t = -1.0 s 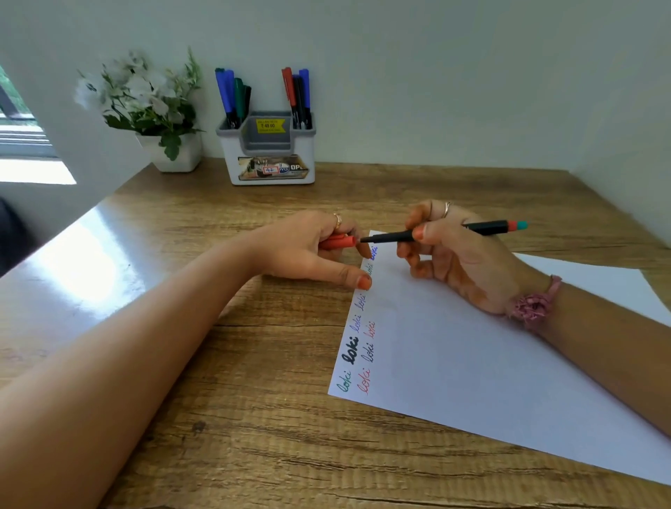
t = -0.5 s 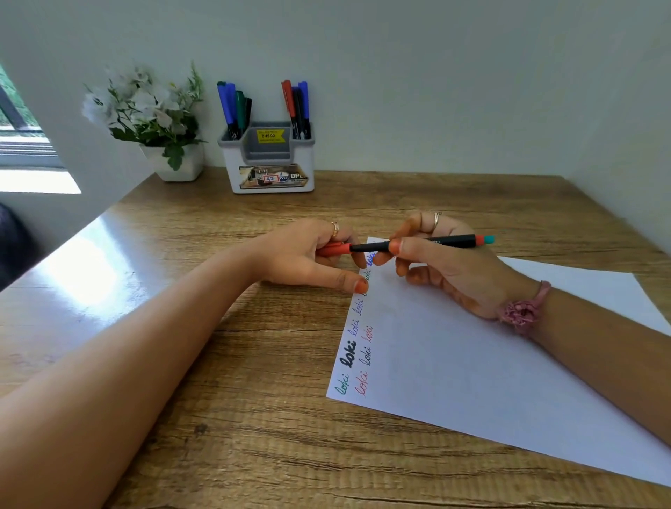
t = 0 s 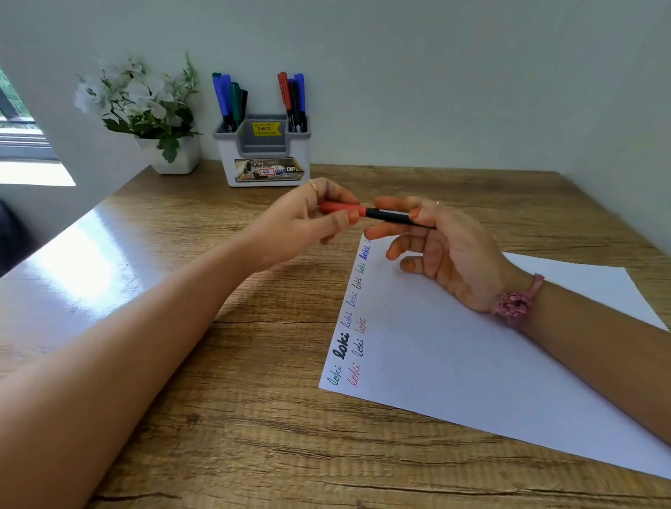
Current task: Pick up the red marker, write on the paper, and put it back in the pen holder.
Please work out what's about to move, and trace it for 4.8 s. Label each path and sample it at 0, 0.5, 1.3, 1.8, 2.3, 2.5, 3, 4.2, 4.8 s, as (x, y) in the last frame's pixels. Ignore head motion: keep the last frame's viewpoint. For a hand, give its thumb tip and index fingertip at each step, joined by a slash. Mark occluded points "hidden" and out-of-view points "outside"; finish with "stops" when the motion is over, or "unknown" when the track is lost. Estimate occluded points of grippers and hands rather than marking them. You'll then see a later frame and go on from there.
red marker with black barrel: (396, 217) (382, 220) (348, 184) (270, 54) (291, 105) (291, 113) hidden (286, 125) hidden
red marker cap: (342, 209) (331, 209) (306, 146) (243, 3) (284, 73) (285, 84) (284, 89) (284, 89) hidden
left hand: (355, 218)/(357, 208) (344, 215)/(350, 207) (314, 156)/(310, 145) (258, 12)/(243, 9) (293, 82)/(282, 75) (293, 100)/(279, 86) (307, 119)/(311, 110) (340, 275)/(355, 259) (337, 278)/(344, 261)
right hand: (405, 212)/(377, 208) (393, 217)/(394, 218) (378, 228)/(377, 233) (379, 243)/(371, 245) (377, 244)/(371, 246) (377, 243)/(372, 246) (377, 244)/(370, 247) (399, 287)/(383, 257) (401, 282)/(387, 254)

